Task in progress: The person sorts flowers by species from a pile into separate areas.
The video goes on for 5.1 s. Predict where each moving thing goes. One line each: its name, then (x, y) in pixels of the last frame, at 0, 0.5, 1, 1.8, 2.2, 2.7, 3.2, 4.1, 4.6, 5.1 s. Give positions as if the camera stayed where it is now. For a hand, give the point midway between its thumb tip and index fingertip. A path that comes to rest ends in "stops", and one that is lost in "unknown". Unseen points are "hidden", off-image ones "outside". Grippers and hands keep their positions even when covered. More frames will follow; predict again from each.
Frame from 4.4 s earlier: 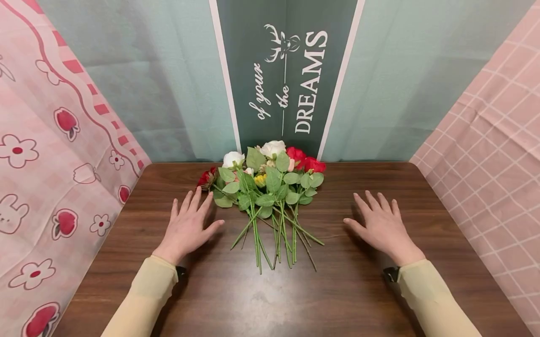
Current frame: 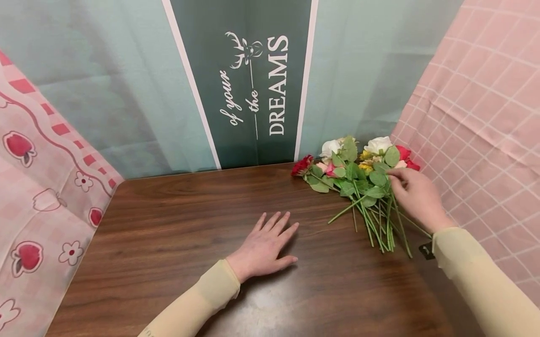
white rose: (391, 184) (392, 187) (393, 188) (394, 181) (385, 181) (317, 178) (285, 183) (130, 209) (124, 213) (125, 213)
right hand: (395, 177) (402, 198) (402, 199) (404, 187) (394, 182) (323, 184) (291, 190) (247, 214) (242, 225) (256, 219)

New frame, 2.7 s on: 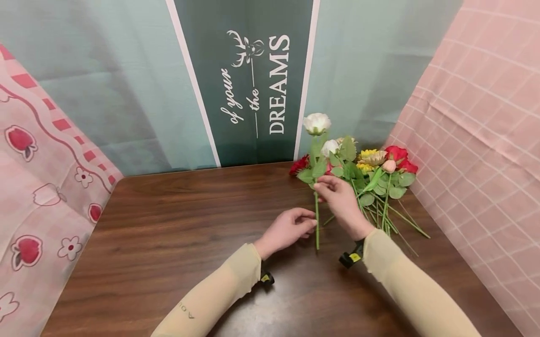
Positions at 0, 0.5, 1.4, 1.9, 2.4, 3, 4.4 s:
white rose: (316, 176) (285, 181) (131, 205) (125, 210) stops
pale pink tulip: (364, 192) (364, 192) (364, 192) (364, 192) (364, 192) (364, 192) (349, 190)
left hand: (323, 222) (294, 220) (130, 241) (118, 238) (134, 223) (269, 223) (316, 225)
right hand: (322, 183) (290, 188) (246, 212) (242, 222) (255, 217) (328, 190) (355, 189)

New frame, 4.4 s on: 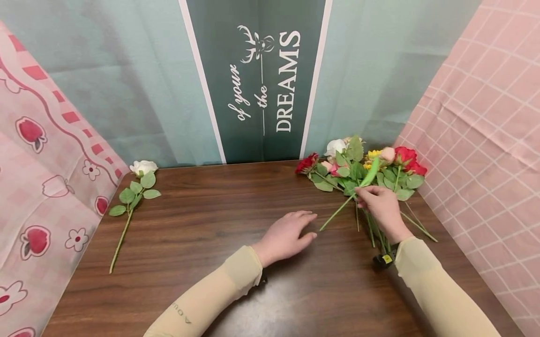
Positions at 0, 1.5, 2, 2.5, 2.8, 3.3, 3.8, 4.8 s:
pale pink tulip: (357, 191) (225, 197) (175, 204) stops
left hand: (323, 226) (223, 222) (172, 225) (176, 223) (183, 213) (260, 218) (336, 250) (328, 240)
right hand: (363, 191) (261, 201) (216, 218) (229, 220) (243, 212) (319, 189) (400, 199) (397, 188)

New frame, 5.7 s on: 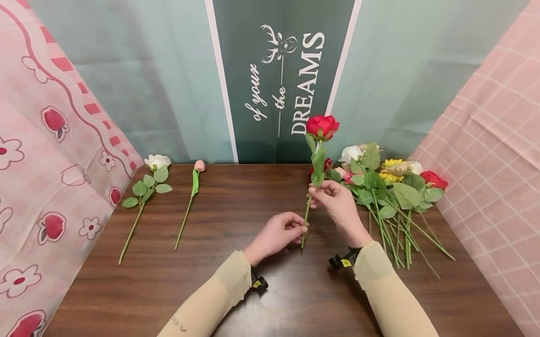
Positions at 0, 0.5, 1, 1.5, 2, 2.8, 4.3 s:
red rose: (314, 180) (310, 183) (184, 183) (129, 201) (135, 204) stops
white rose: (373, 192) (373, 192) (373, 192) (373, 192) (373, 192) (373, 192) (362, 189)
left hand: (313, 231) (306, 226) (176, 213) (125, 230) (133, 230) (287, 234) (335, 242)
right hand: (317, 190) (312, 191) (262, 205) (219, 228) (235, 226) (361, 196) (369, 201)

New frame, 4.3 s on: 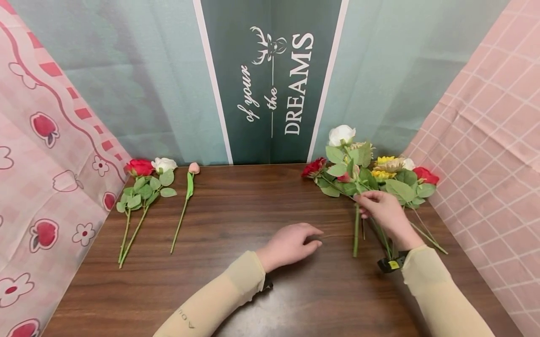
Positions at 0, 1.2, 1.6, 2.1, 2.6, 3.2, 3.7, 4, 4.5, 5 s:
white rose: (354, 187) (304, 183) (197, 181) (133, 196) (139, 197) (144, 198) stops
left hand: (329, 240) (302, 224) (194, 220) (130, 234) (133, 228) (249, 227) (338, 256) (360, 269) (362, 268) (345, 249)
right hand: (362, 199) (308, 194) (277, 205) (210, 231) (231, 226) (326, 198) (399, 204) (398, 208) (404, 211) (386, 201)

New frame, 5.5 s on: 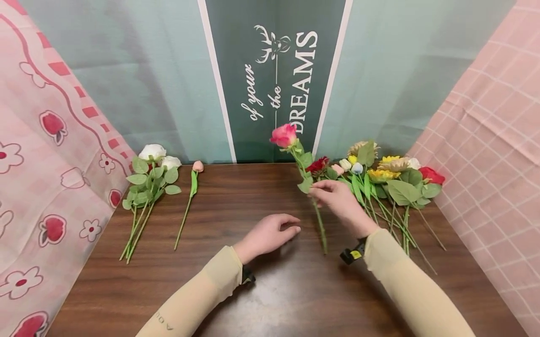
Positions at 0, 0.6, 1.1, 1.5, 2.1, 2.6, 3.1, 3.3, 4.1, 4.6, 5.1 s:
bright pink rose: (310, 185) (287, 188) (288, 190) (260, 186) (130, 186) (133, 199) (133, 199) (134, 200) (135, 200) (131, 197) (142, 198)
left hand: (306, 227) (292, 231) (291, 231) (257, 220) (135, 206) (135, 224) (135, 225) (137, 227) (140, 230) (133, 222) (135, 221)
right hand: (316, 191) (292, 193) (293, 198) (282, 202) (255, 213) (236, 228) (239, 227) (243, 227) unknown

